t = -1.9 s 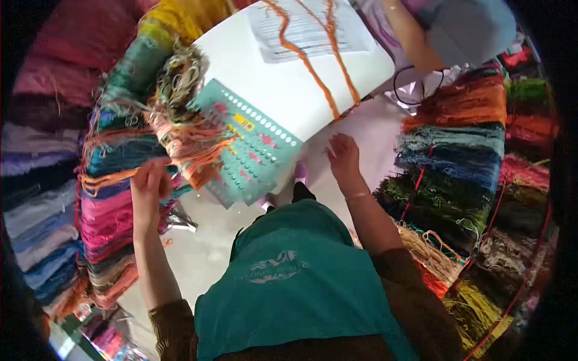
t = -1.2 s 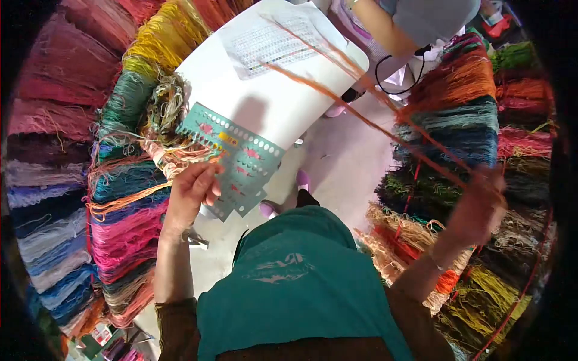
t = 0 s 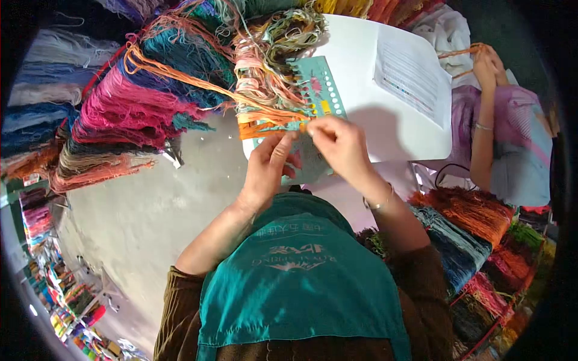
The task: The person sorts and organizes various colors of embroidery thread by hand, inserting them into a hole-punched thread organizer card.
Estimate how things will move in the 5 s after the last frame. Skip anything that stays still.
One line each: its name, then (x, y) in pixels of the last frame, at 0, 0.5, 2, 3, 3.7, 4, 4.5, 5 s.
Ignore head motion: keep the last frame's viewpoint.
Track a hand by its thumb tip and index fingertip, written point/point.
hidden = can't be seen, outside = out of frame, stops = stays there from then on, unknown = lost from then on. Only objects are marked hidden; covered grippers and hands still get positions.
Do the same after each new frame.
orange embroidery thread skein: (307, 127) (320, 126) (294, 128) (287, 124) (290, 123) (296, 123) (300, 123) (218, 145)
left hand: (292, 140)/(297, 143) (297, 136)/(301, 128) (279, 124)/(285, 131) (277, 125)/(279, 129) (280, 121)/(286, 129) (291, 124)/(305, 138) (298, 128)/(305, 126) (152, 151)/(155, 156)
right hand: (314, 132)/(315, 130) (312, 126)/(315, 122) (299, 132)/(309, 123) (300, 128)/(308, 122) (298, 129)/(310, 122) (301, 127)/(309, 120) (305, 124)/(308, 114) (307, 132)/(307, 122)

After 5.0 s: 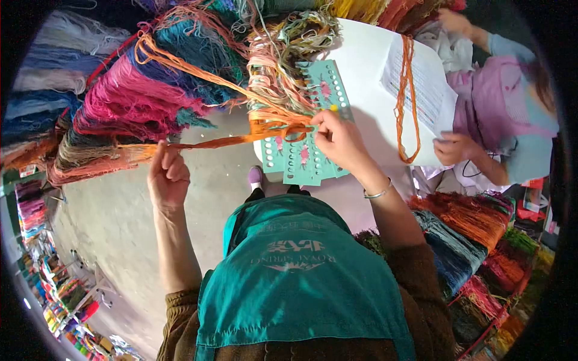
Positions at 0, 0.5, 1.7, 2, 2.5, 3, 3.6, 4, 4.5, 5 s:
orange embroidery thread skein: (226, 142) (234, 133) (270, 123) stops
dark orange embroidery thread skein: (407, 99) (407, 99) (406, 100) (414, 104) (389, 175) (331, 207) (319, 166) (328, 146) (352, 123) (379, 118)
green hole-punched thread organizer card: (332, 108) (332, 110) (338, 114) (338, 114) (338, 114) (338, 114) (338, 114) (338, 114) (351, 114) (371, 110)
left hand: (159, 145)/(162, 150) (161, 136)/(167, 142) (406, 169)/(416, 157) (394, 190)/(395, 186) (439, 116)/(438, 76) (331, 175)/(345, 164) (314, 167)/(319, 154) (309, 148)/(321, 123) (313, 137)/(335, 127) (342, 138)/(362, 124)
right hand: (316, 134)/(316, 123) (321, 125)/(324, 125) (410, 183)/(400, 180) (418, 207)/(417, 199) (385, 228)/(383, 228) (340, 229)/(359, 212) (311, 186)/(327, 157) (345, 142)/(346, 137) (353, 125)/(353, 124) (382, 121)/(381, 120)

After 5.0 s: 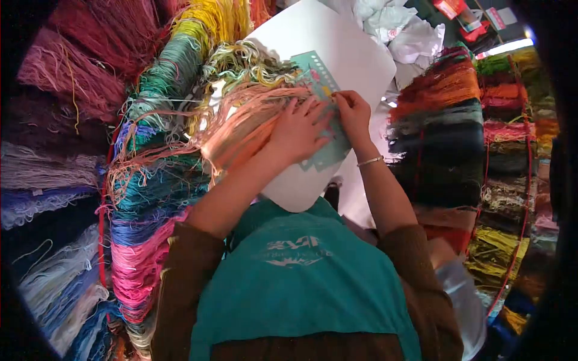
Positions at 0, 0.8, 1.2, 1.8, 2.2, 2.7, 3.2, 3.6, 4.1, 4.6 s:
dark orange embroidery thread skein: (333, 96) (340, 90) (394, 86) (396, 6) (357, 43) stops
green hole-punched thread organizer card: (323, 97) (330, 76) (330, 74) (321, 62) stops
left hand: (327, 139)/(329, 114) (345, 119)/(341, 92) (353, 110)/(345, 84) (349, 93)/(339, 73) (341, 82)/(326, 82) (334, 80)/(330, 78) (336, 80)/(334, 78) (339, 82)/(335, 79) (335, 76)/(334, 75) (336, 91)/(339, 94)
right hand: (338, 96)/(336, 96) (342, 92)/(339, 91) (390, 58)/(383, 57) (362, 13)/(355, 14) (330, 66)/(326, 68) (337, 67)/(333, 66) (338, 67)/(334, 66) (337, 64)/(333, 64) (338, 69)/(334, 68) (339, 73)/(332, 72)

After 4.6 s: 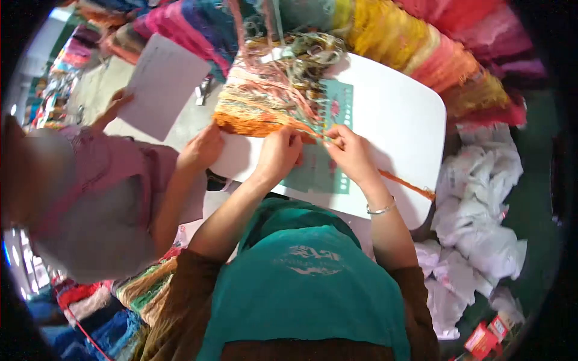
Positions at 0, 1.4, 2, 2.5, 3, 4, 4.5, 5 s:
dark orange embroidery thread skein: (383, 174) (386, 175) (395, 181) (396, 182) (397, 182) (361, 155) (360, 176) (381, 189)
left hand: (300, 137)/(301, 145) (323, 151)/(330, 157) (323, 173)/(320, 141) (327, 177)/(322, 151) (324, 175)/(325, 156) (321, 160)/(326, 163) (329, 161)/(331, 172) (343, 189)/(340, 191)
right hand: (327, 145)/(329, 138) (331, 135)/(334, 134) (331, 125)/(334, 138) (333, 123)/(337, 139) (333, 124)/(333, 138) (377, 151)/(372, 142) (377, 178)/(371, 170) (335, 207)/(329, 162)

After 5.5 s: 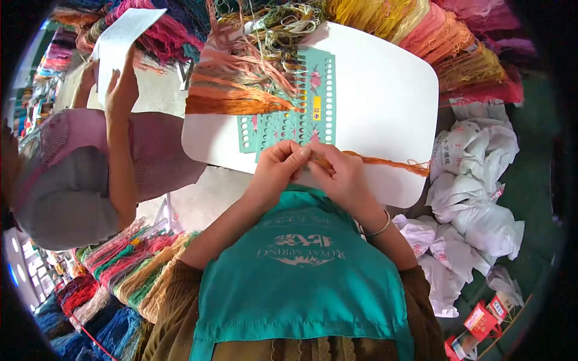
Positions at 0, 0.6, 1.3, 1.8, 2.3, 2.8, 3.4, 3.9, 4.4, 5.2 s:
dark orange embroidery thread skein: (366, 160) (366, 149) (367, 146) (363, 143) (361, 141) (367, 142) (382, 151) (363, 144) (364, 144) (233, 141)
left hand: (306, 149)/(305, 158) (296, 143)/(298, 156) (288, 141)/(293, 130) (290, 139)/(292, 125) (297, 132)/(299, 122) (305, 122)/(311, 126) (299, 126)/(304, 131) (271, 120)/(277, 128) (299, 127)/(305, 136) (188, 158)/(190, 157)
right hand: (312, 165)/(312, 148) (310, 155)/(310, 150) (318, 129)/(320, 129) (315, 123)/(317, 119) (312, 125)/(314, 121) (315, 123)/(317, 120) (311, 124)/(314, 120) (305, 128)/(310, 124) (301, 121)/(312, 117) (305, 137)/(308, 122)

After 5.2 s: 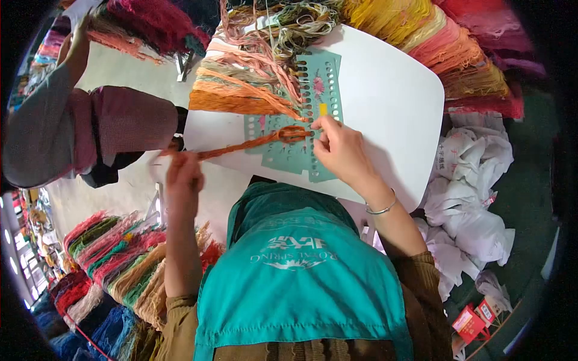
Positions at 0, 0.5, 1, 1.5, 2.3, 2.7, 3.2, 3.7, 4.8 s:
orange embroidery thread skein: (238, 105) (238, 105) (238, 105) (238, 105) (247, 106) (248, 106) (272, 113) (275, 114) (245, 134)
dark orange embroidery thread skein: (246, 145) (271, 141) (241, 162) (317, 153) stops
left hand: (191, 157)/(193, 157) (267, 148)/(258, 137) (172, 182)/(168, 179) (307, 125)/(300, 124) (312, 121)/(302, 121) (309, 119)/(300, 119) (299, 122)/(293, 121) (303, 118)/(296, 121) (175, 143)/(174, 154)
right hand: (315, 142)/(318, 127) (325, 134)/(328, 132) (314, 139)/(323, 122) (327, 135)/(330, 123) (315, 138)/(323, 119) stops

